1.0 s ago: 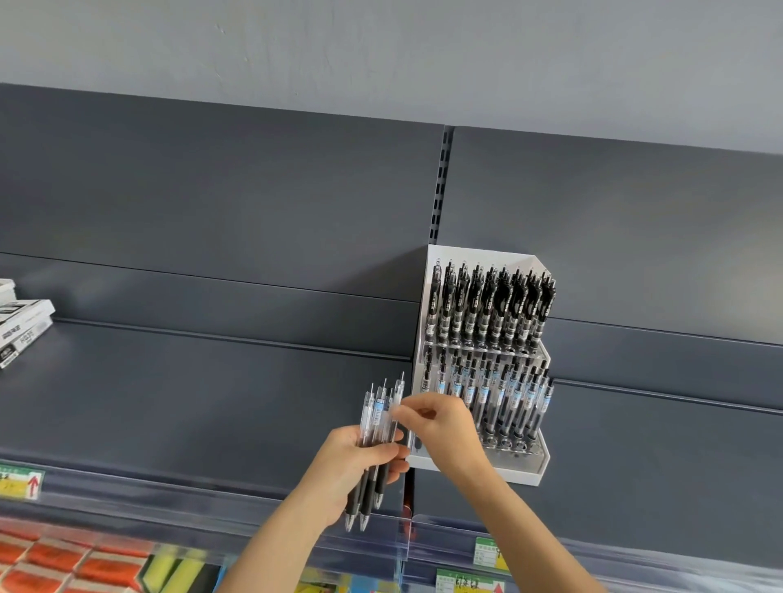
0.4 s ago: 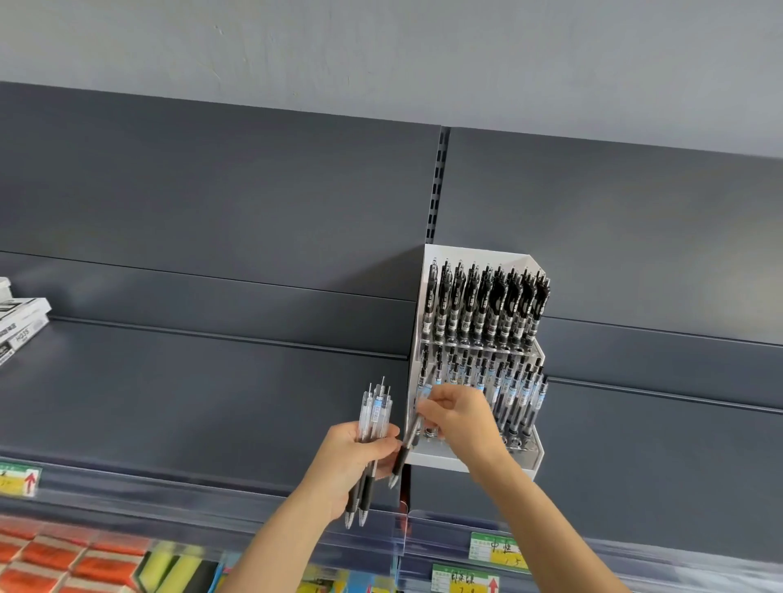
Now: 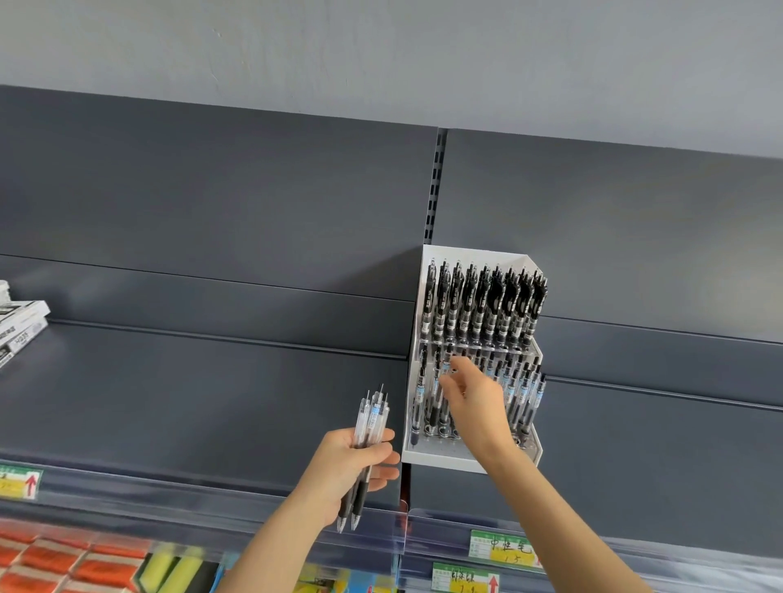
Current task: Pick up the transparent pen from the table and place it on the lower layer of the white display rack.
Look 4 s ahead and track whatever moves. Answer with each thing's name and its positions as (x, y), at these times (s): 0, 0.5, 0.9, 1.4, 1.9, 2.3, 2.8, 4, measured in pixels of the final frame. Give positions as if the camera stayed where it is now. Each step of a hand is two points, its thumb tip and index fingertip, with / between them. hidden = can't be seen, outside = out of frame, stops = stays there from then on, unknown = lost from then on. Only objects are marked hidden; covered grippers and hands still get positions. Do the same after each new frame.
transparent pen with black grip: hidden hidden hidden (401, 458) (461, 395) (447, 411) (454, 413) (454, 413)
left hand: (388, 448)/(394, 437) (387, 447)/(392, 435) (395, 442)/(400, 434) (404, 450)/(414, 441) (390, 434)/(394, 452) (383, 432)/(388, 434) (392, 428)/(406, 434) (392, 423)/(396, 432)
right hand: (445, 371)/(440, 356) (435, 393)/(435, 396) (424, 386)/(426, 391) (413, 405)/(410, 413) (475, 359)/(474, 375) (452, 386)/(452, 396) (457, 398)/(456, 385) (475, 380)/(477, 392)

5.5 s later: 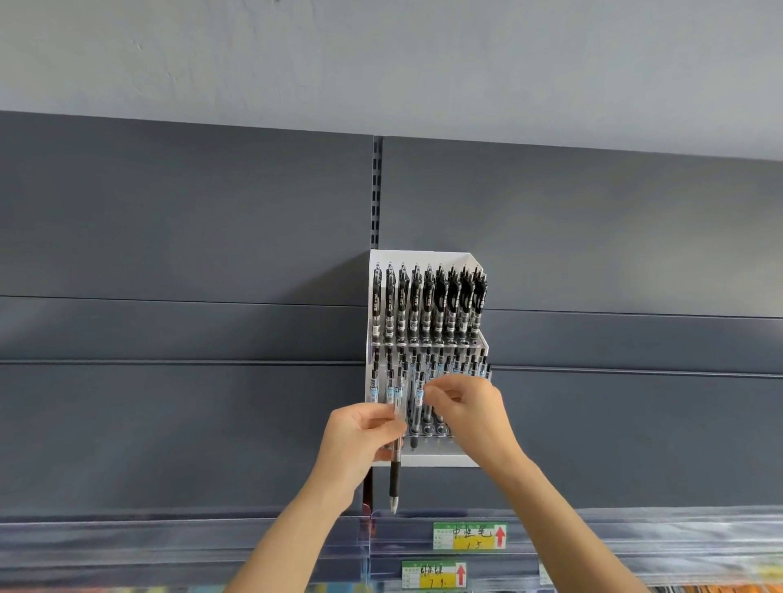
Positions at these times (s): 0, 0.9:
transparent pen with black grip: (398, 443) (461, 387)
left hand: (405, 422)/(406, 410) (382, 440)/(391, 422)
right hand: (428, 381)/(419, 384) (471, 356)/(485, 382)

